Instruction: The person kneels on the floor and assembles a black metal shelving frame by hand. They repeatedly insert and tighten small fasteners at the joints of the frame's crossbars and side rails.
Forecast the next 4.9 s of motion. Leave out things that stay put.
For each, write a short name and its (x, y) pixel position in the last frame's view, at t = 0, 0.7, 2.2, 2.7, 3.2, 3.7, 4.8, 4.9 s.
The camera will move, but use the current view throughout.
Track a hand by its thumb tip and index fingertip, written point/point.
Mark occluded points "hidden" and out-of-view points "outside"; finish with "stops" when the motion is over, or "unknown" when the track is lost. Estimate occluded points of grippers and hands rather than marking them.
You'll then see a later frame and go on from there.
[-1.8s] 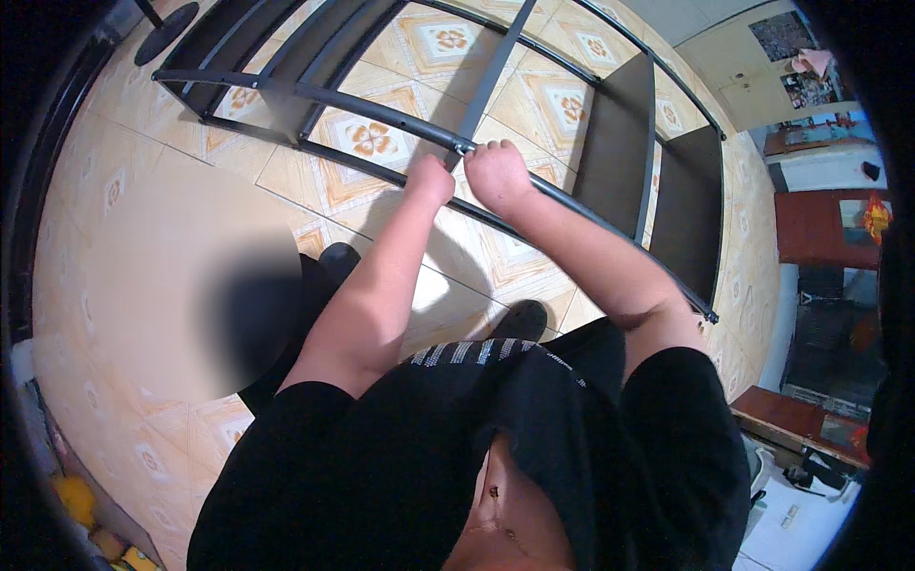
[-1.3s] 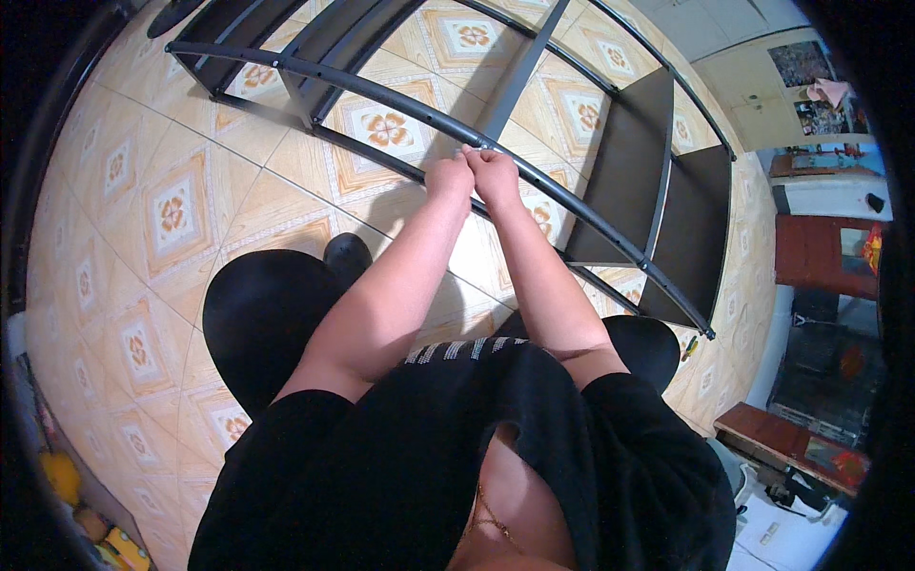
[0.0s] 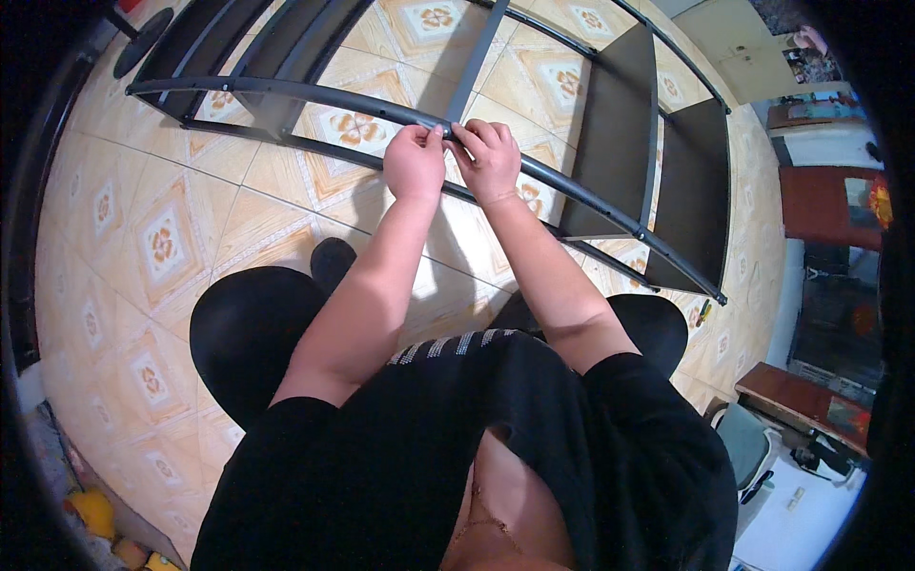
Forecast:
small metal hex key: (448, 134) (445, 131) (449, 131) (491, 107) (519, 92) (518, 90) (473, 174) (484, 169)
left hand: (439, 129)/(431, 140) (439, 129)/(428, 139) (451, 143)/(438, 144) (438, 137)/(423, 137) (452, 139)/(452, 113) (444, 142)/(435, 120) (447, 135)/(444, 119) (457, 157)/(456, 137)
right hand: (454, 147)/(457, 129) (454, 143)/(457, 122) (459, 128)/(470, 117) (497, 215)/(512, 218) (512, 148)/(518, 142) (502, 114)/(506, 97) (477, 172)/(475, 166) (497, 160)/(494, 148)

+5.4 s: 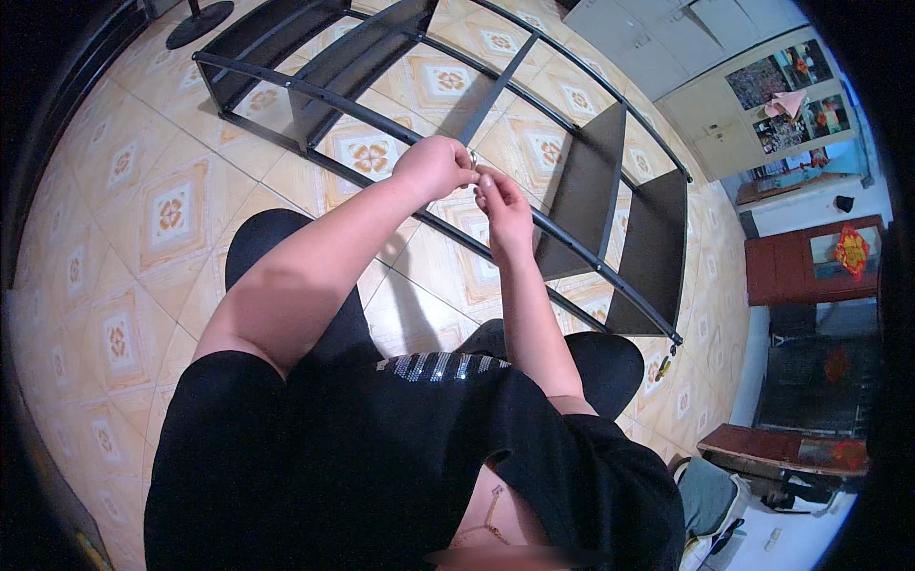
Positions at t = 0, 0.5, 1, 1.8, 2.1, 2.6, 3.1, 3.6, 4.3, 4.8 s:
small metal hex key: (475, 168) (472, 168) (455, 165) (456, 161) (452, 158) (449, 160) (441, 161) (449, 163) (448, 147) (460, 163)
left hand: (472, 180)/(460, 179) (438, 125)/(423, 132) (428, 130)/(409, 137) (430, 138)/(410, 139) (433, 138)/(412, 140) (419, 133)/(398, 136) (423, 159)/(411, 173) (448, 159)/(454, 172) (452, 159)/(447, 165) (441, 185)/(442, 187)
right hand: (479, 181)/(478, 171) (476, 175)/(478, 171) (461, 174)/(463, 170) (470, 162)/(472, 166) (470, 158)/(476, 159) (456, 172)/(459, 180) (447, 161)/(431, 161) (452, 161)/(455, 171) (455, 147)/(452, 146) (473, 175)/(479, 177)

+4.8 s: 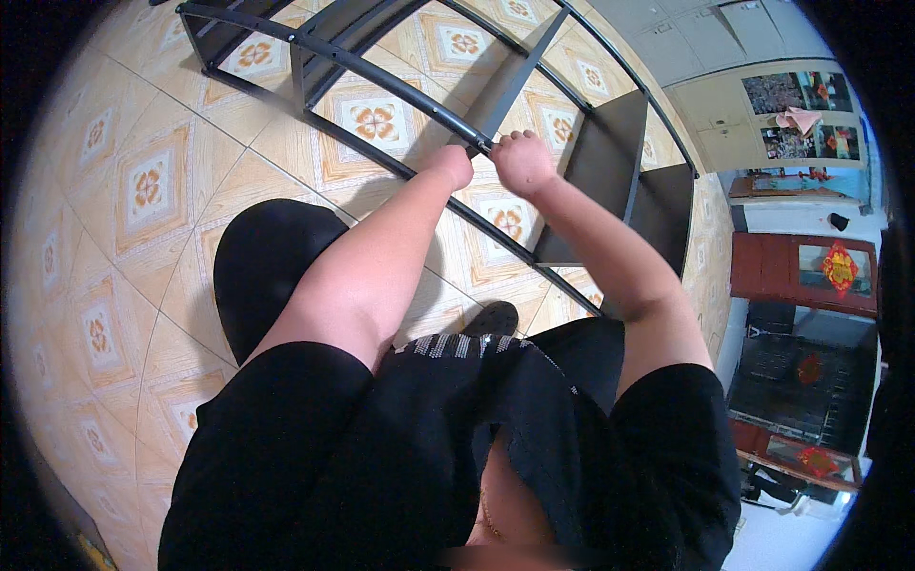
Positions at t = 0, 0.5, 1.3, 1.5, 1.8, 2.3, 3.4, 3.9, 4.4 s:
small metal hex key: (490, 146) (475, 145) (478, 132) (481, 129) (481, 129) (479, 131) (472, 140) (482, 141) (480, 130)
left hand: (460, 164)/(459, 164) (457, 150)/(465, 162) (466, 129)/(457, 137) (467, 135)/(462, 139) (475, 141)/(465, 143) (467, 142)/(463, 146) (462, 147)/(459, 156) (473, 135)/(466, 145) (466, 140)/(462, 143)
right hand: (500, 159)/(506, 161) (463, 146)/(459, 158) (483, 129)/(466, 119) (484, 141)/(468, 124) (483, 141)/(464, 121) (482, 140)/(475, 122) (475, 137)/(456, 142) (486, 142)/(486, 146) (483, 137)/(469, 124)

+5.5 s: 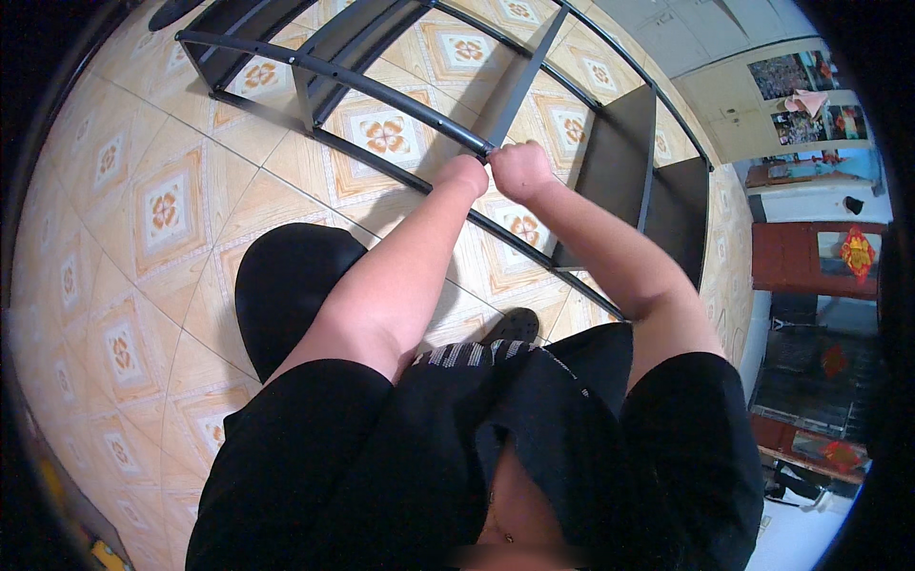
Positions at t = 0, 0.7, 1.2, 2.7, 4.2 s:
small metal hex key: (486, 156) (483, 151) (504, 149) hidden (481, 153)
left hand: (478, 169)/(472, 174) (472, 147)/(477, 167) (496, 148)/(487, 157) (451, 136)/(458, 126) (440, 145)/(436, 149)
right hand: (500, 168)/(503, 171) (487, 148)/(475, 157) (506, 142)/(507, 162) (471, 154)/(479, 151) (475, 157)/(472, 169)

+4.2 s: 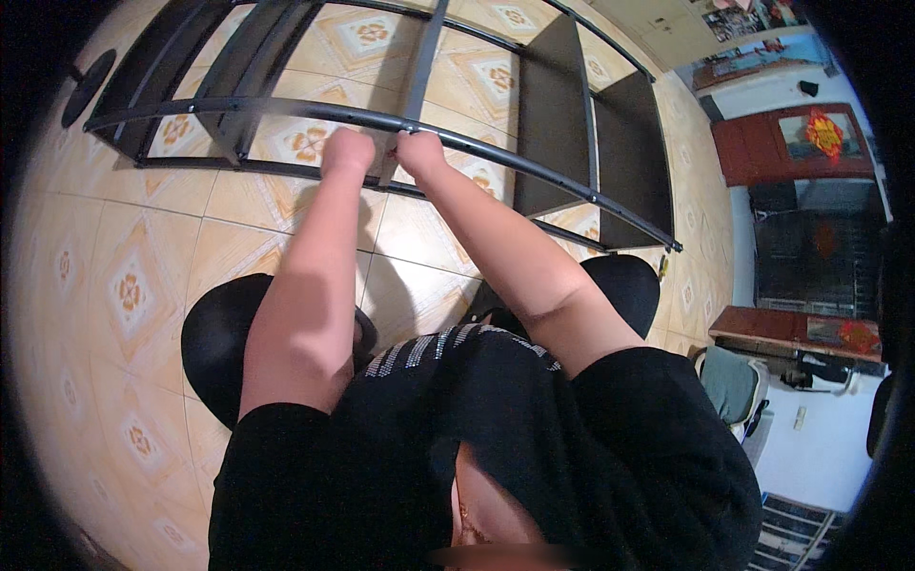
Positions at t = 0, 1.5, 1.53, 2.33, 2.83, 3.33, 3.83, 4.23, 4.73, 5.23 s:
small metal hex key: (406, 131) (424, 114) (425, 118) (411, 131) (413, 134) (419, 134) (411, 135) (424, 119) (411, 114) (420, 127)
left hand: (363, 137)/(360, 142) (408, 123)/(402, 128) (407, 125)/(401, 127) (393, 150)/(390, 154) (386, 148)/(389, 158) (405, 126)/(404, 138) (395, 133)/(404, 147) (406, 128)/(397, 133) (413, 130)/(406, 127) (417, 139)/(409, 147)
right hand: (401, 137)/(403, 150) (423, 117)/(415, 111) (421, 117)/(409, 108) (427, 125)/(432, 123) (407, 135)/(404, 153) (409, 132)/(412, 154) (405, 135)/(407, 159) (424, 113)/(416, 106) (426, 117)/(427, 110) (434, 125)/(441, 122)

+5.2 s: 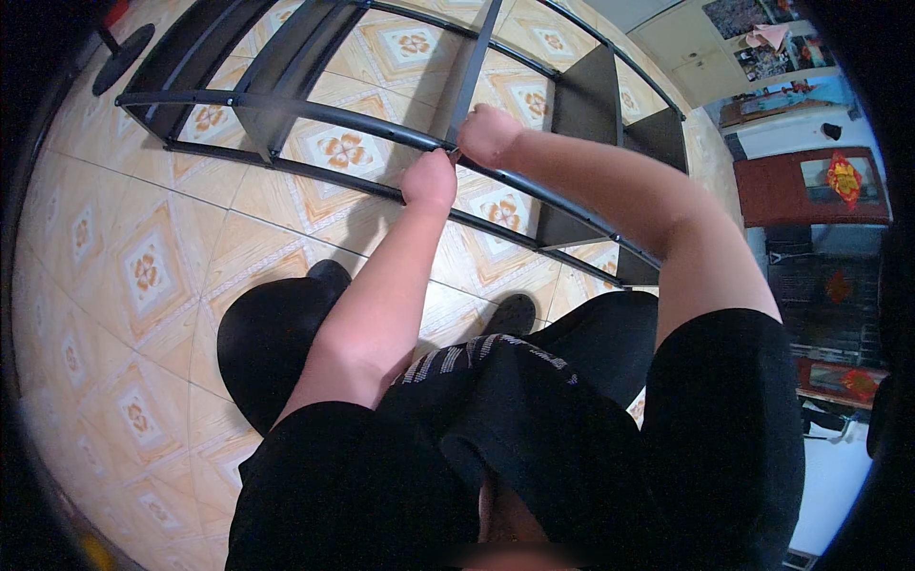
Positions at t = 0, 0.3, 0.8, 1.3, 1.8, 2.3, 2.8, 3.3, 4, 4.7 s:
small metal hex key: (455, 150) (453, 161) (438, 161) (439, 159) (455, 158) (455, 134) (468, 133) (459, 157) (452, 149) (448, 148)
left hand: (450, 160)/(441, 168) (450, 163)/(456, 171) (417, 164)/(426, 170) (422, 168)/(444, 165) (434, 155)/(437, 155) (443, 153)/(440, 137) (447, 153)/(452, 138) (433, 155)/(426, 148) (438, 149)/(434, 165) (443, 147)/(441, 160)
right hand: (469, 149)/(475, 147) (471, 178)/(474, 182) (425, 165)/(417, 182) (435, 167)/(471, 150) (448, 168)/(469, 164) (471, 144)/(452, 132) (471, 133)/(473, 128) (464, 165)/(466, 162) (461, 155)/(461, 151) (456, 147)/(453, 144)

